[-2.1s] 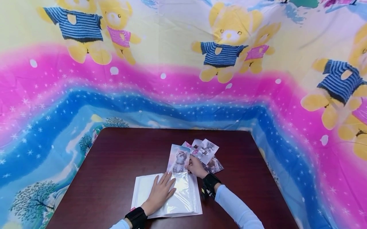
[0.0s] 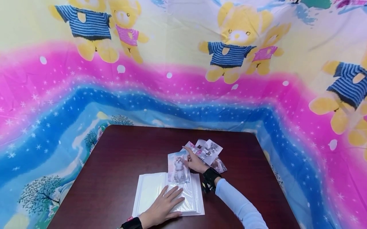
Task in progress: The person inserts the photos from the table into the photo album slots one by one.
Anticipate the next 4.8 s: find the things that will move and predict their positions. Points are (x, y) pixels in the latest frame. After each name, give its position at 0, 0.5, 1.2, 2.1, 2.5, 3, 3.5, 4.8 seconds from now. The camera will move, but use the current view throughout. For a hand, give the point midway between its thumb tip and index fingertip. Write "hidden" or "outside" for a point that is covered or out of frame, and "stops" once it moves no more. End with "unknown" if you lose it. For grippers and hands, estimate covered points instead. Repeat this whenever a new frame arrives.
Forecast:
pastel photo of a single kitten: (179, 169) (179, 173) (180, 183) (181, 189) (181, 190) (182, 190) (183, 189) hidden
left hand: (183, 207) (184, 207) (183, 207) (182, 207) (182, 207) (181, 206) (182, 201) (151, 180)
right hand: (183, 154) (183, 160) (185, 167) (185, 172) (184, 173) (185, 173) (186, 170) (167, 189)

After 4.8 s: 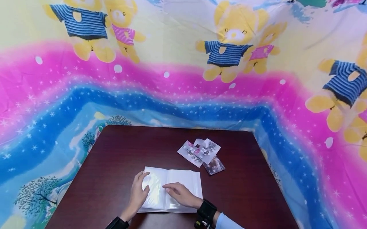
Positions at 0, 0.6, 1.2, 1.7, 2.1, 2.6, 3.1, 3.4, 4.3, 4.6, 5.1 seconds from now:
white kitten photo with pink flowers: (208, 151) (208, 151) (208, 151) (208, 151) (208, 150) (208, 150) (208, 151) (206, 151) (203, 148) (196, 153) (188, 160)
left hand: (149, 180) (163, 187) (172, 188) (180, 196) (182, 199) (182, 199) (182, 199) (182, 199) (181, 178) (180, 165) (177, 165)
right hand: (165, 189) (180, 183) (187, 178) (205, 162) (209, 163) (212, 161) (209, 162) (206, 161) (208, 159) (200, 164) (194, 169)

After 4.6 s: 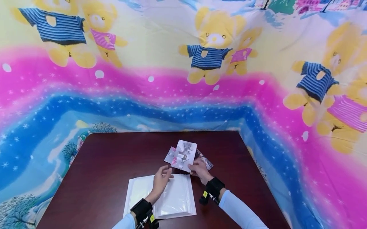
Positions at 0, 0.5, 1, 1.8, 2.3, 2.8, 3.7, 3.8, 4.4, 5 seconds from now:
white kitten photo with pink flowers: (184, 156) (177, 163) (173, 172) (166, 176) (166, 170) (165, 175) (176, 160) (176, 158) (171, 156) (171, 157)
left hand: (170, 169) (167, 169) (160, 176) (155, 179) (158, 178) (156, 176) (162, 185) (165, 187) (172, 188) (171, 189)
right hand: (189, 166) (183, 172) (182, 166) (180, 174) (177, 176) (175, 178) (184, 158) (184, 157) (179, 156) (178, 156)

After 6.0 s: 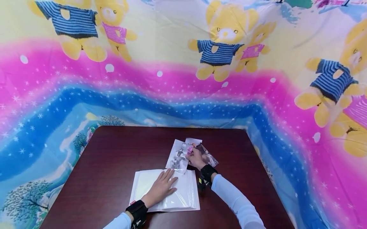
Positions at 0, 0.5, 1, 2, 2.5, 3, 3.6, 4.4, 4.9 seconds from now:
white kitten photo with pink flowers: (179, 156) (179, 158) (179, 158) (177, 159) (177, 161) (176, 169) (176, 176) (176, 187) (175, 188)
left hand: (176, 184) (176, 183) (176, 183) (177, 198) (178, 202) stops
right hand: (187, 156) (188, 158) (187, 157) (183, 148) (183, 149) (181, 155) (180, 160) (181, 168) (182, 170)

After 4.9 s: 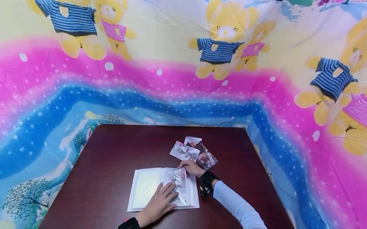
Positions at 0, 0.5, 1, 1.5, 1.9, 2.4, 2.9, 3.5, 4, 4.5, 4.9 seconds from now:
white kitten photo with pink flowers: (185, 153) (185, 153) (185, 153) (185, 153) (185, 153) (185, 153) (185, 153) (184, 152) (185, 152) (183, 153) (176, 161)
left hand: (178, 200) (175, 181) (150, 172) (146, 182) (160, 185) (173, 193) (178, 201) (178, 201) (178, 201) (178, 199) (169, 177)
right hand: (181, 168) (179, 159) (156, 177) (165, 178) (181, 172) (188, 164) (195, 154) (193, 154) (196, 151) (195, 153) (188, 164)

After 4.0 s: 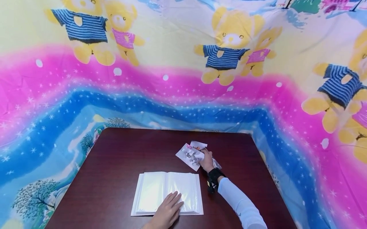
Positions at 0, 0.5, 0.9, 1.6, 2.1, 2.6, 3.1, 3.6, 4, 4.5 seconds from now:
white kitten photo with pink flowers: (190, 156) (188, 158) (180, 166) (177, 175) (175, 186) (182, 168) (180, 163) (181, 159) (182, 158) (184, 157)
left hand: (182, 206) (182, 204) (174, 181) (167, 179) (166, 181) (169, 187) (179, 191) (179, 188) stops
right hand: (200, 156) (200, 158) (193, 169) (186, 173) (182, 182) (189, 161) (189, 159) (190, 156) (191, 155) (194, 155)

